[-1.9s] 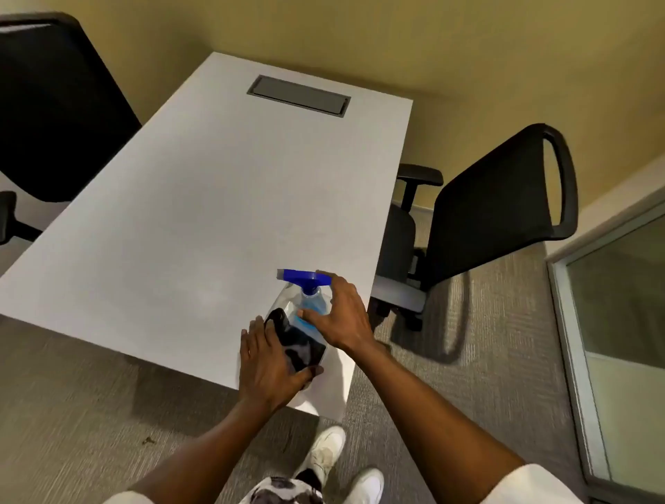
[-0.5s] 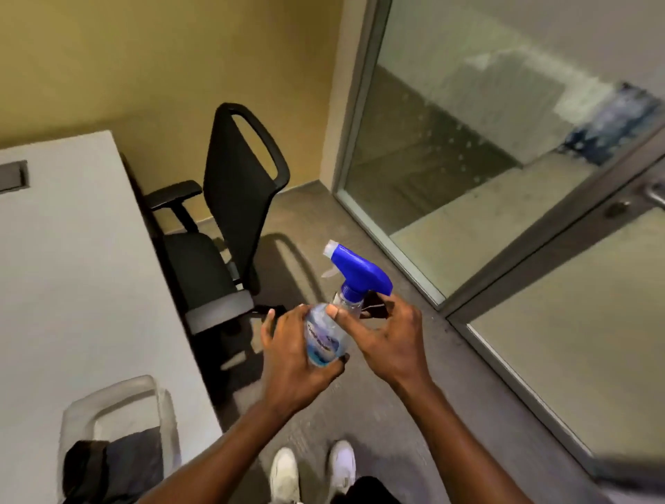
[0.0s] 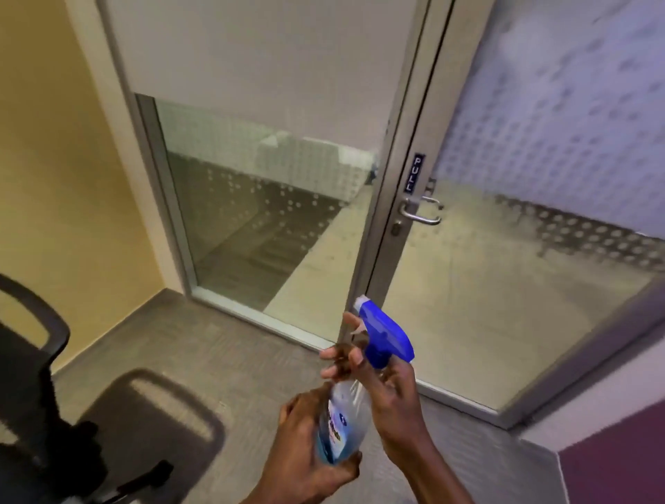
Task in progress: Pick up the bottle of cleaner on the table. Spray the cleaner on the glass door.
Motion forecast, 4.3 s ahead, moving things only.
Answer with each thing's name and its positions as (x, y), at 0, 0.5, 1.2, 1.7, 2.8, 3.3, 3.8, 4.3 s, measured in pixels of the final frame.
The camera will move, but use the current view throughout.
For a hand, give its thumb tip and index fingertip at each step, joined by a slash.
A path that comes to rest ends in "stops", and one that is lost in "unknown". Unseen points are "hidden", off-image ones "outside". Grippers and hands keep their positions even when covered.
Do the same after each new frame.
clear spray bottle with blue trigger head: (355, 390) (491, 299) (556, 150) (596, 109) outside (644, 157) (504, 169) (421, 193)
left hand: (364, 460)/(343, 385) (475, 314)/(469, 293) (487, 140)/(494, 77) (476, 146)/(486, 72) (462, 142)/(486, 80) (461, 157)/(481, 83) (468, 157)/(460, 145) (417, 234)/(403, 208)
right hand: (354, 353)/(347, 328) (503, 267)/(497, 253) (583, 96)/(583, 101) (631, 38)/(628, 51) outside outside (528, 127)/(525, 128) (431, 148)/(424, 166)

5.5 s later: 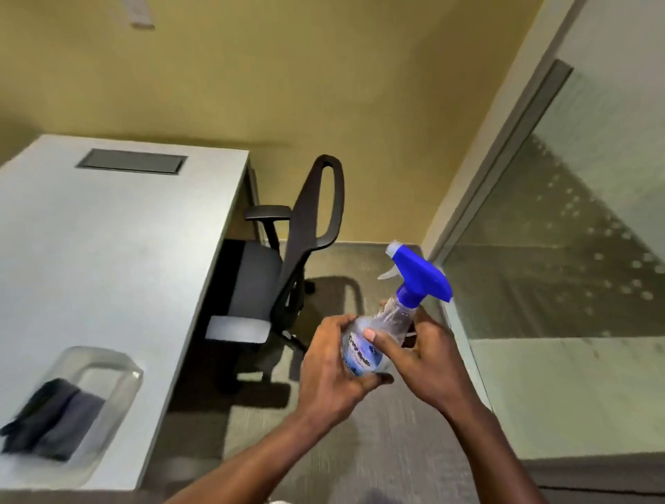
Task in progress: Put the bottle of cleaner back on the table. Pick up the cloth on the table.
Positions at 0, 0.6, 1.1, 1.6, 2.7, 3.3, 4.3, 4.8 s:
clear spray bottle with blue trigger head: (387, 320) (165, 286) (115, 297) (111, 312) (116, 312) stops
gray and yellow cloth with black trim: (54, 420) (54, 420) (54, 420) (54, 420) (54, 420) (52, 422) (96, 357) (216, 357)
left hand: (395, 378)/(354, 317) (178, 319)/(141, 295) (107, 357)/(57, 342) (103, 409)/outside (86, 432)/outside (90, 432)/outside (119, 392)/(73, 342) (203, 339)/(210, 323)
right hand: (370, 333)/(383, 315) (141, 300)/(166, 274) (100, 308)/(121, 288) (97, 323)/(117, 300) (67, 393)/(71, 387) (71, 419)/(90, 402) (135, 345)/(114, 339) (258, 353)/(237, 336)

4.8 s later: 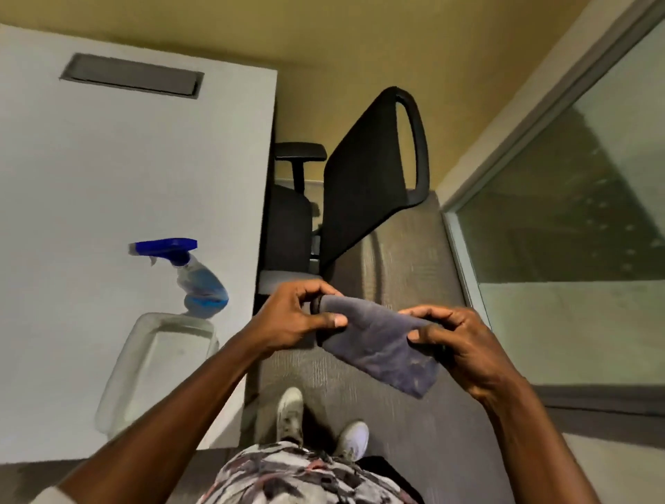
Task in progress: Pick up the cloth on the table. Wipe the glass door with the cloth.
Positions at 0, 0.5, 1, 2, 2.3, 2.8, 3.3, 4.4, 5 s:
gray and yellow cloth with black trim: (374, 341) (486, 381) outside outside outside hidden hidden hidden hidden
left hand: (341, 317)/(341, 299) (439, 341)/(437, 325) (605, 461)/(609, 434) outside outside outside outside outside outside
right hand: (412, 335)/(397, 319) (509, 398)/(508, 375) (588, 470)/(604, 436) outside outside unknown

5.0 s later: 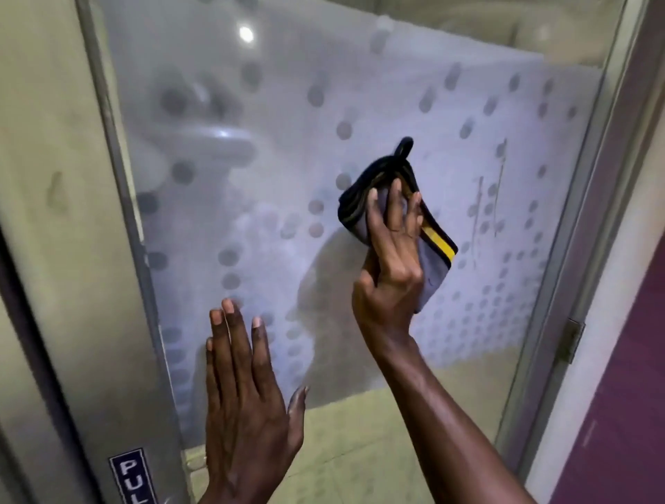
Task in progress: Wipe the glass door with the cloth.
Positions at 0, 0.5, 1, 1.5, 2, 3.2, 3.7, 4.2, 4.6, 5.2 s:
gray and yellow cloth with black trim: (398, 229) (457, 278) (408, 304) (518, 267) (552, 228) (449, 254) (467, 248) (512, 203) (481, 217) (471, 207)
left hand: (299, 378)/(246, 313) (339, 376)/(289, 317) (377, 372)/(327, 316) (393, 358)/(328, 314) (378, 368)/(325, 315) (436, 290)/(452, 251) (464, 266)/(482, 226) (513, 218)/(541, 189) (480, 234)/(503, 197) (465, 226)/(491, 179)
right hand: (381, 272)/(380, 200) (449, 313)/(445, 254) (414, 322)/(376, 296) (492, 298)/(509, 246) (526, 262)/(547, 211) (453, 271)/(456, 232) (590, 317)/(618, 279) (499, 332)/(529, 291) (501, 280)/(538, 236) (500, 279)/(539, 235)

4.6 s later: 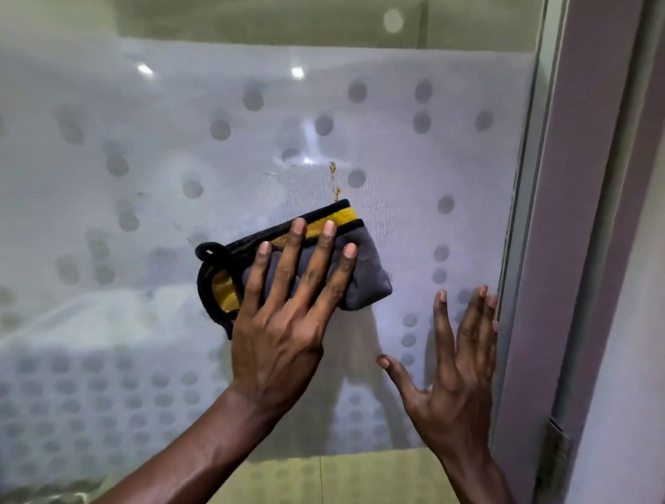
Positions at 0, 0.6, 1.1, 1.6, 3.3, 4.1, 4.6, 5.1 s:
gray and yellow cloth with black trim: (294, 268) (262, 256) (180, 165) (256, 204) (392, 157) hidden hidden hidden
left hand: (289, 292)/(337, 241) (262, 279)/(294, 218) (193, 198)/(206, 120) (246, 224)/(290, 176) (400, 177)/(433, 138) unknown
right hand: (385, 352)/(447, 294) (384, 350)/(447, 293) (386, 354)/(447, 293) (390, 354)/(448, 295) (444, 322)/(511, 266) (430, 330)/(488, 269) unknown

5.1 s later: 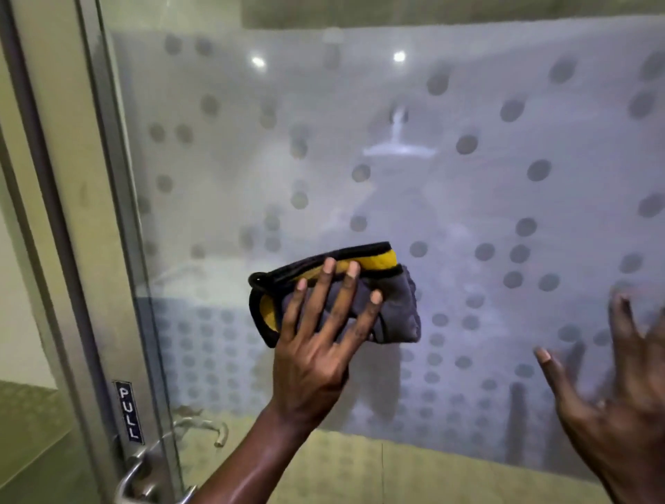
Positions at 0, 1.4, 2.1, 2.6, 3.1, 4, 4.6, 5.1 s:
gray and yellow cloth with black trim: hidden (360, 273) (506, 235) (569, 135) (538, 278) outside (556, 183) (442, 339)

